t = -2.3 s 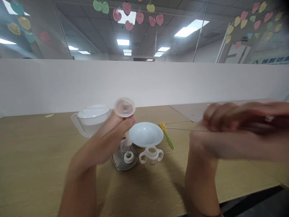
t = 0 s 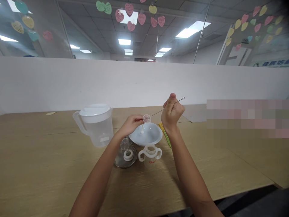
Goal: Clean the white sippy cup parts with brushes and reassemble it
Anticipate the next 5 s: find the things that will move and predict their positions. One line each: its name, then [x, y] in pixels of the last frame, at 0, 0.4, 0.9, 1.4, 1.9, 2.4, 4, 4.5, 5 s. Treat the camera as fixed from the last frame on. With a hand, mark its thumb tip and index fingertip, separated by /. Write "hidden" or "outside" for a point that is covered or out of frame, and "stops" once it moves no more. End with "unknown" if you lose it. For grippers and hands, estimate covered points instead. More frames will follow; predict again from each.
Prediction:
clear weighted straw with round disc: [146, 119] [148, 118] [146, 119] [144, 115] [153, 115] [143, 118] [152, 133] stops
thin wire straw brush: [163, 109] [153, 113] [149, 112] [141, 119] [166, 105] [144, 138] stops
left hand: [147, 121]/[149, 122] [149, 120]/[150, 121] [147, 121]/[148, 123] [145, 114]/[146, 119] [153, 117]/[152, 125] [143, 120]/[142, 125] unknown
right hand: [173, 97]/[165, 110] [155, 101]/[152, 113] [154, 98]/[155, 102] [147, 103]/[146, 111] [180, 92]/[175, 98] [158, 119]/[158, 119] [154, 132]/[152, 132] [157, 133]/[155, 135] unknown

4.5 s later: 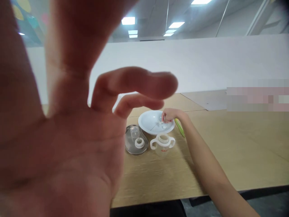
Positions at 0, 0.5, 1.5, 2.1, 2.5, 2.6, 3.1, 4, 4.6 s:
clear weighted straw with round disc: [161, 122] [160, 121] [158, 116] [163, 136] [163, 136] [163, 136] [163, 136] hidden hidden
white screw collar with clear spout: [140, 143] [140, 143] [139, 143] [140, 114] [152, 109] [156, 108] [171, 115] [159, 134] [159, 134]

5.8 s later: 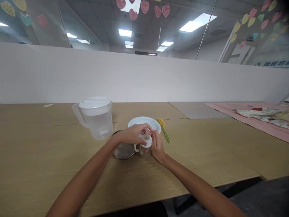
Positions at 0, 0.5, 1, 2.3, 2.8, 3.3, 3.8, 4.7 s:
clear plastic dome cap: hidden hidden [122, 138] [145, 136] [146, 139] [147, 140] [138, 125] [138, 130]
left hand: [148, 146]/[153, 133] [148, 145]/[149, 132] [124, 140]/[125, 135] [148, 142]/[147, 133] [142, 142]/[146, 124] [146, 143]/[150, 136] [142, 126]/[142, 119] [144, 144]/[153, 138]
right hand: [153, 135]/[149, 135] [153, 136]/[149, 137] [151, 135]/[147, 137] [147, 144]/[148, 131] [143, 147]/[151, 127] [140, 151]/[145, 129] [139, 151]/[143, 129] [139, 151]/[146, 138]

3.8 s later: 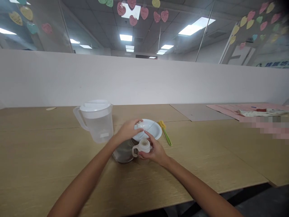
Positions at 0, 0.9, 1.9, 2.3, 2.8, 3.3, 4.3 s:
white screw collar with clear spout: [144, 145] [146, 145] [145, 132] [135, 123] [121, 121] [120, 120] [141, 118]
left hand: [143, 128]/[143, 121] [145, 147]/[154, 141] [145, 123]/[135, 131] [136, 116]/[130, 120] [122, 114]/[121, 115] [121, 115]/[120, 117] [139, 117]/[142, 115]
right hand: [140, 154]/[144, 132] [140, 154]/[147, 141] [140, 152]/[145, 138] [149, 138]/[145, 135] [152, 112]/[150, 109] [152, 125]/[150, 118] [137, 124]/[136, 120]

